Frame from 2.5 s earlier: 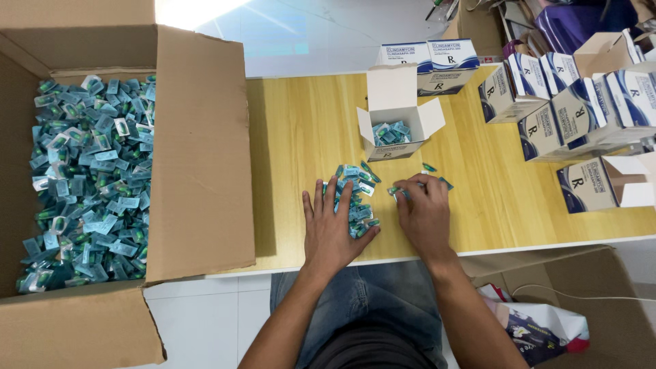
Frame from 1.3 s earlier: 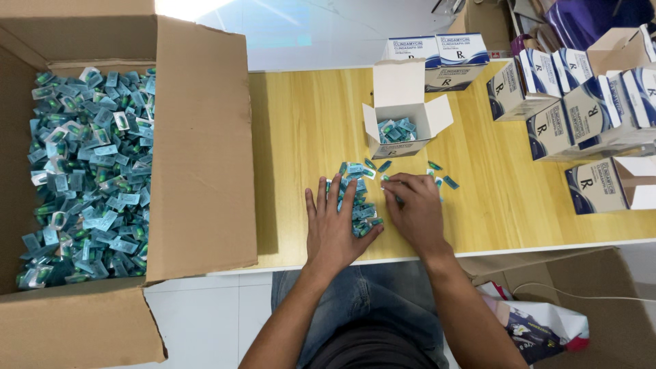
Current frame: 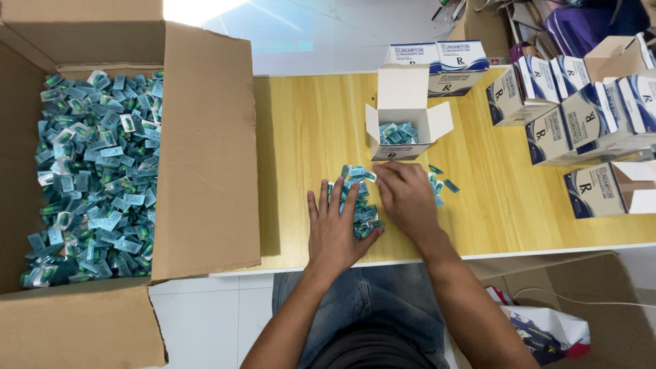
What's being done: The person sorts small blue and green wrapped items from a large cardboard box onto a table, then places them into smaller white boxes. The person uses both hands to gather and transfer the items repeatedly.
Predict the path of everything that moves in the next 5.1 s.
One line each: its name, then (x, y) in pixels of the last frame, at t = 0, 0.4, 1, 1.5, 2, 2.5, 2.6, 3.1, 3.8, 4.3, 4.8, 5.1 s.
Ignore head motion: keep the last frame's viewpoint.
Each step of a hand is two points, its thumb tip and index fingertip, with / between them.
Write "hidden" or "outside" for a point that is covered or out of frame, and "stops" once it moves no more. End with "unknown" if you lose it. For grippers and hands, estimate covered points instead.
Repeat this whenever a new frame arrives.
pile of blue and green wrapped capsules: (362, 201) (362, 201) (362, 201) (364, 202) (365, 203) (367, 204) (367, 204) (374, 201) (376, 200) (381, 198) (384, 196) (385, 195)
right hand: (380, 181)/(376, 168) (374, 185)/(367, 177) (373, 186)/(367, 170) (390, 185)/(390, 171) (367, 196)/(365, 183) (375, 198)/(373, 186) (382, 192)/(382, 184) (374, 212)/(368, 200) (376, 212)/(378, 203) (383, 216)/(380, 207) (378, 221)/(370, 212) (373, 225)/(372, 214)

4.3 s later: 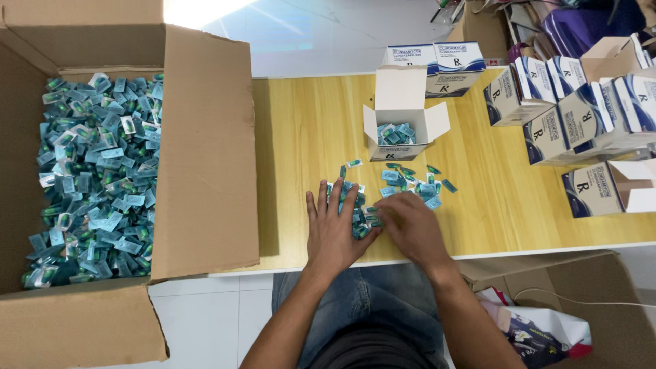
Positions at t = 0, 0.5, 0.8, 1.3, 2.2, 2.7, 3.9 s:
pile of blue and green wrapped capsules: (379, 198) (382, 195) (384, 194) (385, 193) (384, 192) (386, 192) (392, 191)
right hand: (382, 215)/(378, 207) (377, 220)/(369, 212) (372, 224)/(370, 213) (381, 213)/(377, 200) (372, 215)/(377, 185) (366, 223)/(376, 185) (368, 254)/(356, 225)

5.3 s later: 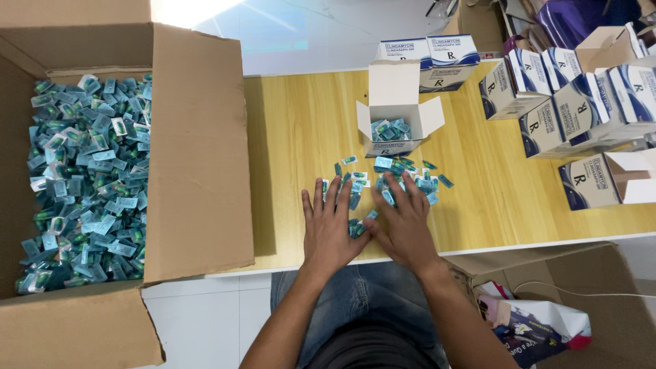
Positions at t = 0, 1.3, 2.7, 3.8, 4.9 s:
right hand: (364, 219)/(372, 188) (384, 202)/(389, 188) (356, 210)/(359, 178) (361, 206)/(365, 179) (365, 211)/(368, 187)

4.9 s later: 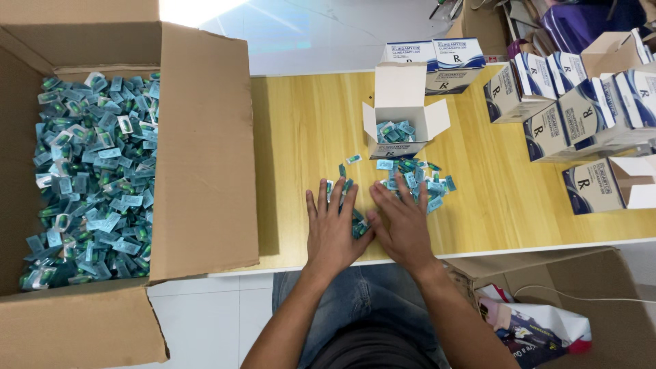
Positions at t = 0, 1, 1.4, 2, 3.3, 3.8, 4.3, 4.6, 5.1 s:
right hand: (368, 212)/(372, 188) (365, 227)/(365, 217) (375, 209)/(374, 193) (367, 219)/(363, 202) (362, 224)/(360, 213) stops

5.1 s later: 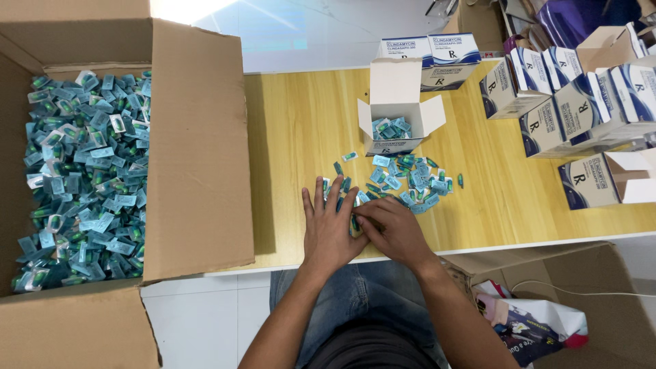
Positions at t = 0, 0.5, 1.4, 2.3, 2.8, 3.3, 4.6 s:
left hand: (365, 232)/(354, 189) (365, 232)/(354, 189) (366, 232)/(354, 188) (360, 231)/(347, 183) (361, 230)/(350, 183) (357, 228)/(350, 183) (375, 234)/(348, 177)
right hand: (359, 220)/(357, 212) (359, 219)/(357, 210) (359, 219)/(356, 210) (356, 226)/(358, 220) (354, 231)/(354, 224) (351, 239)/(354, 227) (368, 215)/(363, 197)

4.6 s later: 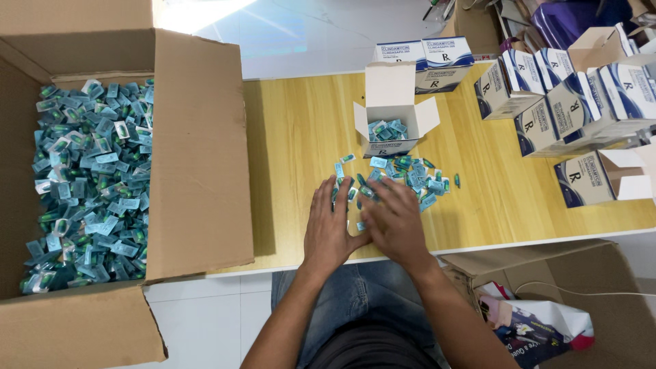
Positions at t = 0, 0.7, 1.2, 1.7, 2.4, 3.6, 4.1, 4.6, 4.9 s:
pile of blue and green wrapped capsules: (394, 183) (388, 184) (375, 184) (368, 187) (378, 185) (393, 188) (388, 190) (375, 198) (369, 200)
small open white Rx box with capsules: (390, 128) (390, 128) (390, 128) (390, 128) (390, 128) (390, 128) (390, 128) (379, 124) (372, 127)
left hand: (373, 233)/(345, 177) (378, 231)/(347, 179) (383, 241)/(336, 174) (359, 227)/(333, 175) (338, 207)/(328, 179) (321, 203)/(321, 178) (374, 203)/(329, 161) (351, 179)/(319, 144) (369, 167)/(344, 139)
right hand: (365, 214)/(360, 196) (405, 196)/(411, 180) (371, 192)/(405, 164) (363, 218)/(360, 203) (360, 198)/(356, 176) (335, 231)/(330, 201) (396, 176)/(414, 151) (459, 179)/(490, 165) (388, 196)/(416, 170)

